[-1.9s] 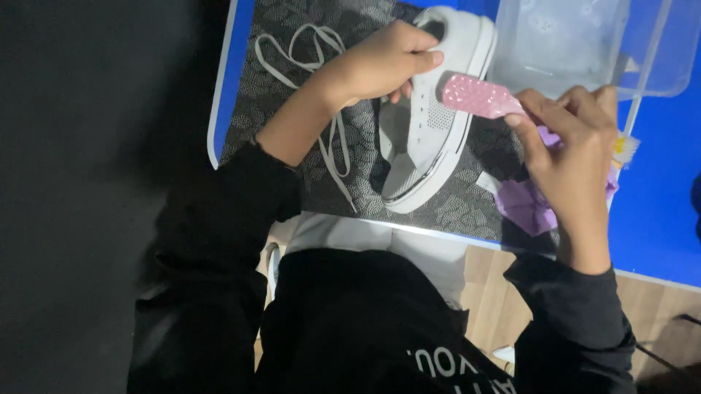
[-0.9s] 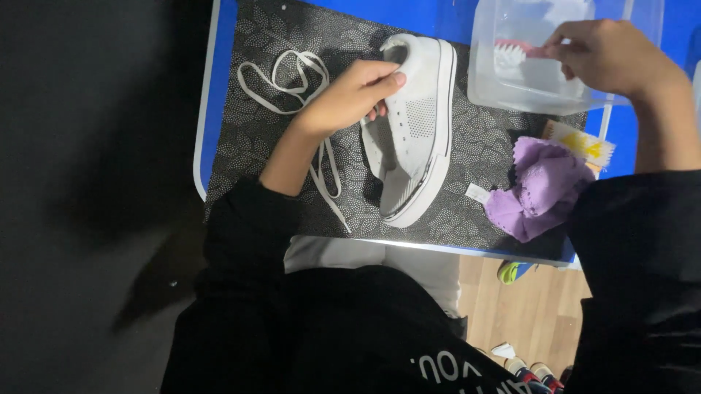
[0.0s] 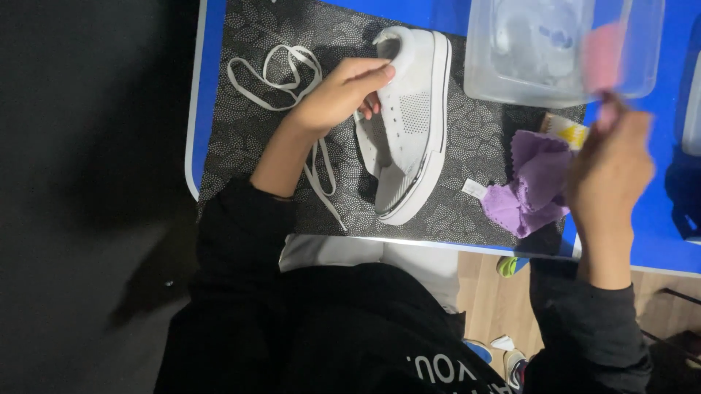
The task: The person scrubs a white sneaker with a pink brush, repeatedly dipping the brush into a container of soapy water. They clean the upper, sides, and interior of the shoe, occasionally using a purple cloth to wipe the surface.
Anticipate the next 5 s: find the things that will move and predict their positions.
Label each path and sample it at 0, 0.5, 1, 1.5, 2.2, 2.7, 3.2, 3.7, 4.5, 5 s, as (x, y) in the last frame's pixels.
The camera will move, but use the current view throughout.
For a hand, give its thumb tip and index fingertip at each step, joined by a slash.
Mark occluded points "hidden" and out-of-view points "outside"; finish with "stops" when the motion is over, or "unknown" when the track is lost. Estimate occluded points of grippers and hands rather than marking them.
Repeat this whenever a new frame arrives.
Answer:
pink scrub brush: (603, 72) (595, 68) (532, 71) (444, 82) (448, 109) (447, 136) (434, 133) (429, 120) (439, 107) (438, 101)
left hand: (392, 75)/(394, 93) (400, 85)/(415, 85) (396, 78)/(410, 75) (396, 81)/(401, 98) (397, 87)/(399, 103) (400, 88)/(407, 101) (399, 89)/(415, 98) (398, 94)/(415, 96) (398, 93)/(395, 109) (399, 93)/(394, 109)
right hand: (600, 128)/(615, 91) (604, 129)/(613, 93) (542, 106)/(545, 84) (452, 93)/(452, 85) (471, 99)/(465, 87) (472, 120)/(464, 106) (467, 120)/(459, 110) (459, 122)/(449, 106) (457, 105)/(452, 93) (453, 99)/(452, 89)

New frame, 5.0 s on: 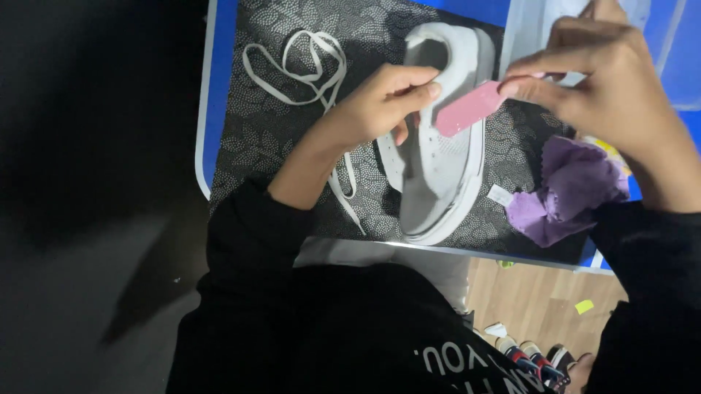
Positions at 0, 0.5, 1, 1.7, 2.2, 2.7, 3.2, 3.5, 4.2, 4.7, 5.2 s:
pink scrub brush: (482, 102) (483, 95) (466, 129) (483, 127) (487, 114) (508, 89) (500, 87) (505, 73) (504, 107) (483, 120) (482, 138)
left hand: (441, 92)/(433, 109) (439, 92)/(430, 114) (440, 91)/(424, 114) (440, 93)/(441, 110) (440, 98)/(447, 113) (446, 104)/(446, 122) (442, 134)/(456, 126) (443, 132)/(457, 125) (440, 136)/(456, 129) (440, 133)/(449, 129) (429, 130)/(462, 123)
right hand: (500, 101)/(499, 89) (502, 92)/(509, 78) (498, 118)/(497, 103) (510, 132)/(501, 113) (509, 114)/(511, 102) (536, 69)/(537, 78) (526, 78)/(527, 81) (517, 91)/(525, 97) (519, 117)/(522, 116) (505, 128)/(510, 131) (508, 145)/(517, 137)

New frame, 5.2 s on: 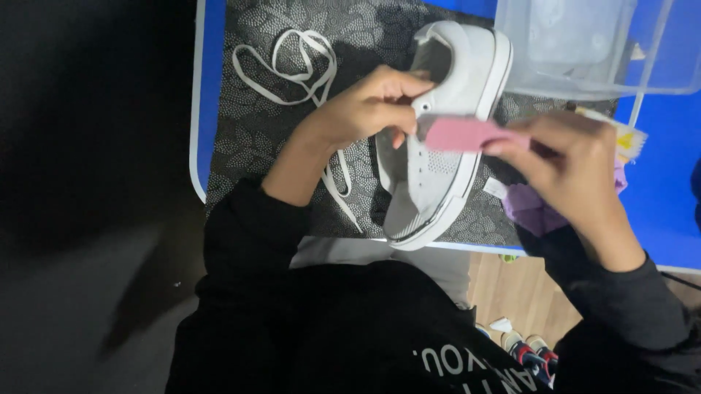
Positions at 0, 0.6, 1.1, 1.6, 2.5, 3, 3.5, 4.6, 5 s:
white sneaker: (440, 134) (441, 137) (442, 136) (440, 134) (432, 137) (424, 137) (424, 138) (434, 139) (432, 138)
pink scrub brush: (473, 136) (503, 104) (497, 123) (565, 68) (467, 137) (465, 98) (470, 102) (474, 81) (470, 58)
left hand: (420, 130)/(453, 122) (424, 132)/(450, 132) (423, 134)/(452, 129) (421, 134)/(437, 137) (417, 110)/(419, 116) (409, 107)/(437, 81) (412, 109)/(431, 98) (423, 115)/(440, 101) (419, 110)/(423, 106)
right hand: (499, 142)/(508, 134) (516, 102)/(523, 94) (523, 119)/(526, 94) (583, 78)/(582, 74) (490, 148)/(492, 127) (487, 114)/(492, 113) (490, 122)/(494, 130) (502, 125)/(485, 97) (487, 107)/(473, 69)

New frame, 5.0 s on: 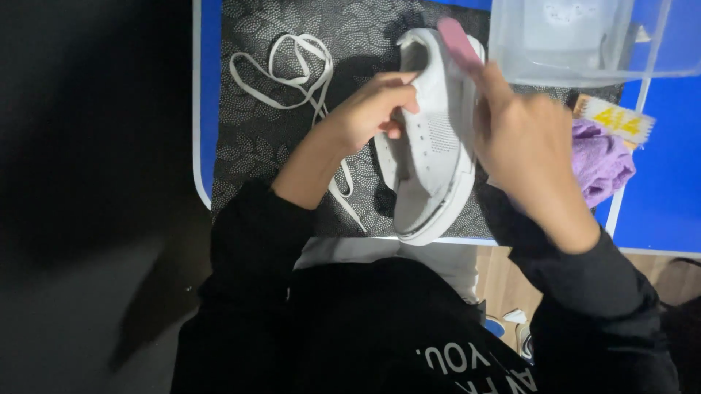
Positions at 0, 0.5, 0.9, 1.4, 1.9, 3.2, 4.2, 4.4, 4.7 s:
white sneaker: (430, 135) (425, 133) (427, 133) (422, 135) (422, 133) (451, 144) (442, 141) (423, 116) (439, 106)
pink scrub brush: (464, 53) (448, 40) (460, 35) (468, 45) (470, 25) (617, 72) (562, 82) (591, 96) (603, 133)
left hand: (416, 107)/(420, 103) (412, 107)/(435, 89) (409, 105)/(440, 73) (405, 101)/(436, 84) (403, 104)/(432, 88) (445, 132)/(473, 94) (442, 130)/(460, 67) (436, 102)/(424, 38) (433, 89)/(446, 26)
right hand: (484, 100)/(468, 63) (483, 92)/(458, 62) (486, 79)/(465, 53) (488, 74)/(471, 61) (495, 68)/(479, 52) (650, 115)/(632, 98) (579, 128)/(577, 114) (609, 139)/(608, 128) (623, 174)/(623, 166)

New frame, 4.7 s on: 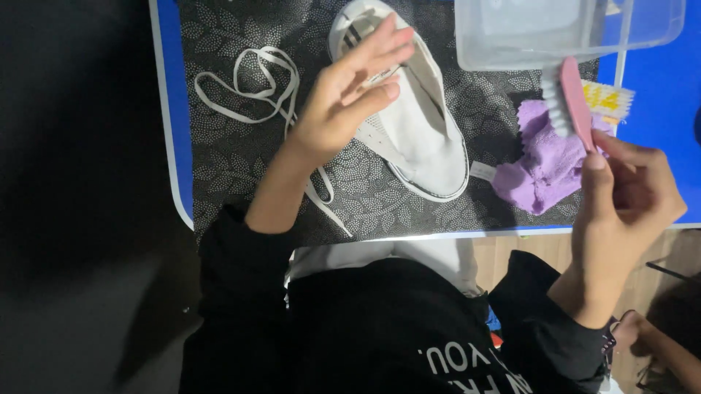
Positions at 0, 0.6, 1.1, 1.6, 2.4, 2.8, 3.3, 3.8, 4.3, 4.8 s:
white sneaker: (402, 102) (398, 100) (393, 99) (429, 110) (426, 110) (460, 132) (438, 163) (413, 149) (427, 151) (427, 152)
pink scrub brush: (575, 111) (624, 153) (629, 169) (614, 172) (604, 166) (598, 163) (595, 164) (462, 158) (437, 174) (450, 190)
left hand: (394, 85)/(397, 20) (385, 96)/(383, 95) (382, 89)/(380, 80) (448, 105)/(452, 96) (423, 115)/(403, 130) (441, 126)/(420, 155) (417, 140)/(388, 130) (375, 110)/(382, 122) (380, 143)/(420, 117) (381, 155)/(408, 138)
right hand: (599, 151)/(600, 143) (641, 199)/(639, 187) (645, 212)/(640, 199) (634, 211)/(626, 198) (606, 210)/(614, 191) (602, 206)/(610, 186) (604, 210)/(608, 189) (487, 190)/(478, 168) (471, 211)/(445, 173) (474, 220)/(459, 184)

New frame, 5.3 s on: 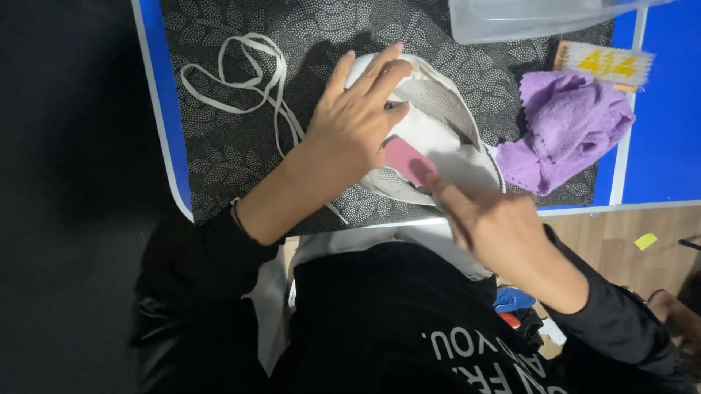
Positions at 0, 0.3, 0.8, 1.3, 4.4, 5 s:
white sneaker: (423, 131) (418, 132) (418, 133) (420, 135) (412, 103) (411, 101)
pink scrub brush: (416, 167) (460, 148) (489, 180) (477, 172) hidden outside
left hand: (379, 147)/(400, 116) (371, 141)/(400, 111) (366, 135)/(396, 110) (364, 136)/(396, 113) (401, 100)/(402, 59) (400, 99)/(395, 61)
right hand: (449, 184)/(435, 160) (470, 182)/(461, 156) (523, 220)/(496, 188) (509, 198)/(484, 165) outside (614, 58)/outside

